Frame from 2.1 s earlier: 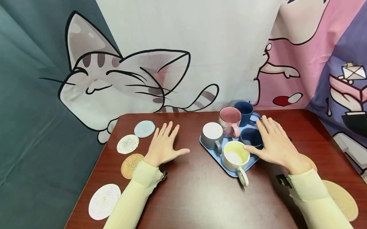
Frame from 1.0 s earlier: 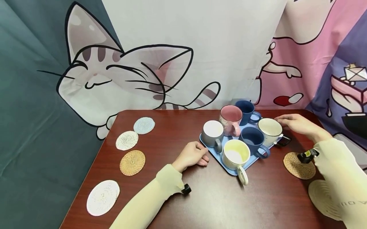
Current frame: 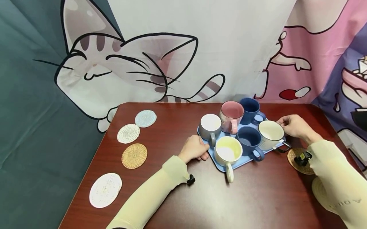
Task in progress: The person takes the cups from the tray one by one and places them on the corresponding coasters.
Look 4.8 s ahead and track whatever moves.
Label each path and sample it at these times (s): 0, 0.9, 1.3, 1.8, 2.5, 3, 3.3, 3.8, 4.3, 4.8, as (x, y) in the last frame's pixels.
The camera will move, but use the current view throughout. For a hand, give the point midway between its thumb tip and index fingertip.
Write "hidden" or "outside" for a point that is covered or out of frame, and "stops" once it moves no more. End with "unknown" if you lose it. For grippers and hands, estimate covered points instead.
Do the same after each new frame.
blue tray with six mugs: (241, 139) (222, 151) (217, 155) stops
small orange woven coaster: (302, 161) (302, 161) (302, 161) (302, 161) (302, 161) (303, 160) (303, 160) (303, 160) (293, 152) (280, 139)
left hand: (206, 149) (183, 149) (178, 150) (177, 151) (176, 155) stops
right hand: (279, 128) (264, 156) (259, 161) (258, 162) (258, 162) (279, 156) (297, 156) (299, 159) (290, 153) (277, 139)

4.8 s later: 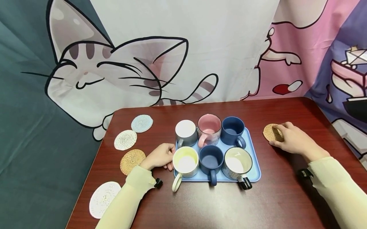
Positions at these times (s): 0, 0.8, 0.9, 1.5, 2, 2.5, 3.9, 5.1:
small orange woven coaster: (276, 134) (258, 121) (256, 120) (249, 117) stops
right hand: (273, 135) (255, 122) (253, 121) (246, 117) (245, 117) (247, 117) (299, 152) (323, 175)

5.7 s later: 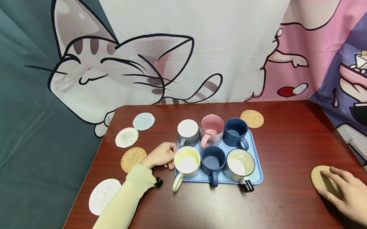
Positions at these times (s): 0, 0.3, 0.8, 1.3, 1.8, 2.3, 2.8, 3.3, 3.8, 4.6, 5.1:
large tan woven coaster: (331, 184) (324, 175) (305, 158) (291, 142) (284, 132) (280, 125) (279, 121) stops
right hand: (320, 177) (313, 171) (297, 159) (284, 144) (277, 133) (273, 125) (272, 121) (272, 120) unknown

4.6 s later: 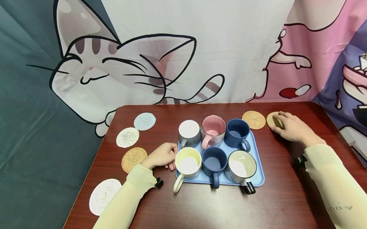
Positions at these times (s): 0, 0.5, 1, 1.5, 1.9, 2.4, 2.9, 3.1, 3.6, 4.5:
left hand: (177, 157) (177, 157) (177, 157) (176, 157) (176, 157) (177, 157) (175, 151) (170, 144) (160, 131) (148, 123)
right hand: (274, 122) (273, 125) (264, 142) (259, 155) (258, 158) stops

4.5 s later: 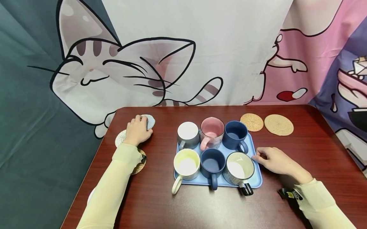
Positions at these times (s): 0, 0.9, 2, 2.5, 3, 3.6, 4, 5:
light blue round coaster: (145, 123) (148, 123) (169, 121) (177, 121) (182, 120) (186, 120) stops
left hand: (147, 124) (149, 124) (170, 123) (177, 124) (180, 123) (183, 124) (183, 123) (175, 127)

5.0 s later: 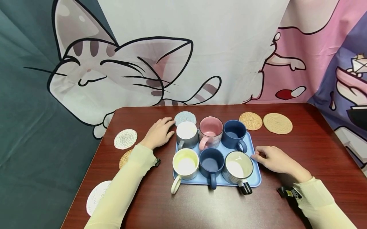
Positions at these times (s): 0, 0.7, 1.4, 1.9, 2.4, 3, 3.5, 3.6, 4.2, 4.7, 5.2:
small orange woven coaster: (131, 162) (132, 161) (133, 161) (132, 162) (135, 161) (143, 154) (152, 141) (154, 137) (160, 127) (162, 122) (166, 122)
left hand: (174, 127) (154, 143) (141, 157) (136, 164) (137, 164) (144, 158) (153, 143) (155, 139) (161, 128) (164, 124) (168, 123)

